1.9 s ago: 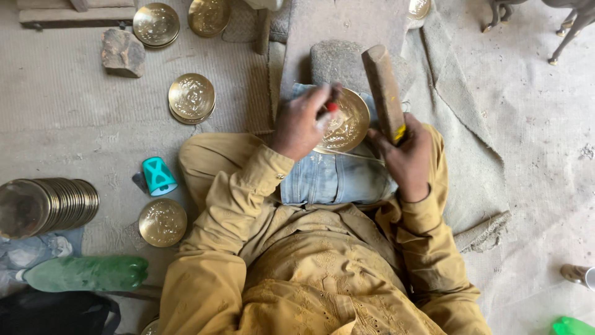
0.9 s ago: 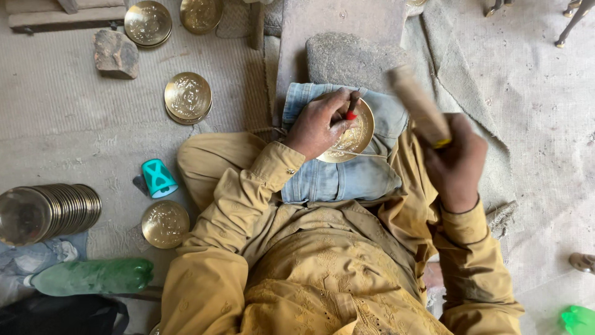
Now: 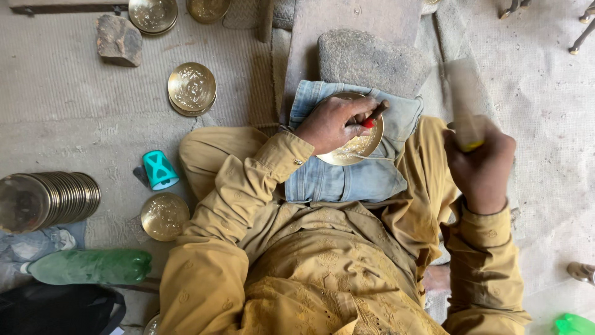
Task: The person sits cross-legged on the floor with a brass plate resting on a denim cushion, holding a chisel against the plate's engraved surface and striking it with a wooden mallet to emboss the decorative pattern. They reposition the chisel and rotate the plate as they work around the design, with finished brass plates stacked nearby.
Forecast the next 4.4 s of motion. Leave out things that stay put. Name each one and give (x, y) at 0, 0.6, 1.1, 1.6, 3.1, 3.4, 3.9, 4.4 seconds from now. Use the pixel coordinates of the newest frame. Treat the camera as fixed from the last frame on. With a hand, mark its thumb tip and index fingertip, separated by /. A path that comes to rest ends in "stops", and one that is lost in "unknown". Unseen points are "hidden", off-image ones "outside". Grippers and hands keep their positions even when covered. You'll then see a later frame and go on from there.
metal chisel with red band: (374, 117) (376, 120) (379, 124) (381, 128) (383, 137) (383, 139) (381, 123) (304, 109)
wooden mallet stick with yellow grip: (466, 110) (440, 121) (467, 126) (435, 134) (480, 146) (430, 151) (440, 159) (431, 143)
left hand: (368, 133)/(379, 103) (372, 137)/(375, 116) (372, 143)/(385, 111) (370, 146)/(386, 119) (368, 152)/(385, 134) (367, 154)/(383, 139) (375, 139)/(387, 126) (323, 123)/(316, 114)
right hand: (451, 131)/(453, 130) (447, 135)/(448, 135) (443, 136)/(449, 136) (445, 147)/(448, 144) (433, 159)/(440, 166) (436, 164)/(439, 167) (428, 176)/(432, 174) (445, 322)/(474, 314)

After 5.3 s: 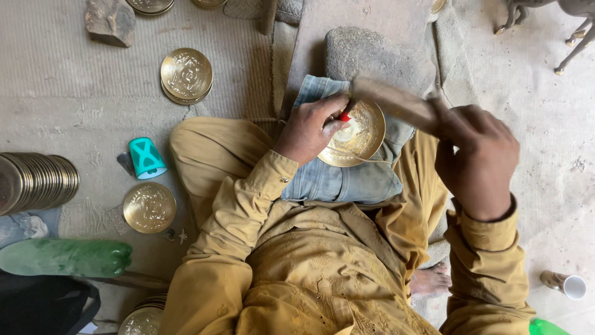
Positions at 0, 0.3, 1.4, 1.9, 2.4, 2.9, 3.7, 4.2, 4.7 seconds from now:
metal chisel with red band: (347, 112) (348, 109) (343, 114) (343, 112) (340, 114) (336, 116) (331, 125) stops
wooden mallet stick with yellow grip: (411, 109) (433, 88) (397, 100) (395, 85) (395, 92) (385, 95) (379, 104) (367, 83) (376, 109)
left hand: (345, 124)/(347, 96) (347, 124)/(349, 94) (349, 127)/(344, 100) (348, 127)/(345, 101) (349, 128)/(340, 115) (347, 131)/(335, 118) (344, 136)/(331, 129) (347, 136)/(330, 130) (343, 136)/(335, 130)
right hand: (447, 126)/(434, 104) (454, 110)/(460, 81) (422, 100)/(413, 94) (437, 77)/(420, 75) (426, 86)/(401, 81) (420, 79)/(396, 78) (411, 97)/(385, 89) (405, 93)/(381, 79) (411, 123)/(380, 97)

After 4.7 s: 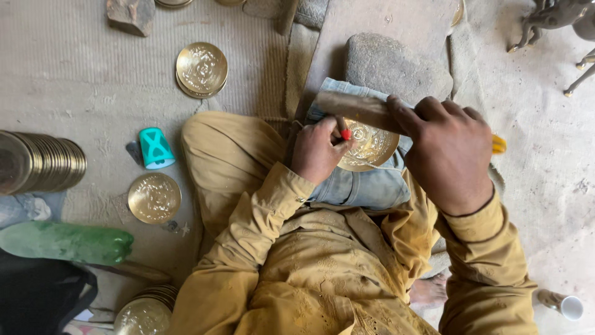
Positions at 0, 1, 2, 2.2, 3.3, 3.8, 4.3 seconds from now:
metal chisel with red band: (344, 129) (369, 122) (388, 142) (386, 141) (382, 141) (378, 140) (376, 141)
wooden mallet stick with yellow grip: (390, 116) (422, 109) (455, 175) (468, 175) (447, 169) (427, 162) (444, 163)
engraved brass plate: (363, 136) (358, 125) (353, 129) stops
left hand: (352, 141)/(345, 134) (371, 137)/(376, 105) (372, 154)/(401, 134) (371, 152)/(398, 134) (367, 157)/(381, 141) stops
right hand: (424, 133)/(396, 104) (400, 140)/(423, 120) (436, 189)/(460, 175) (439, 187)/(454, 182) (434, 185)/(449, 176) (439, 182)/(443, 165) (431, 176)/(441, 174)

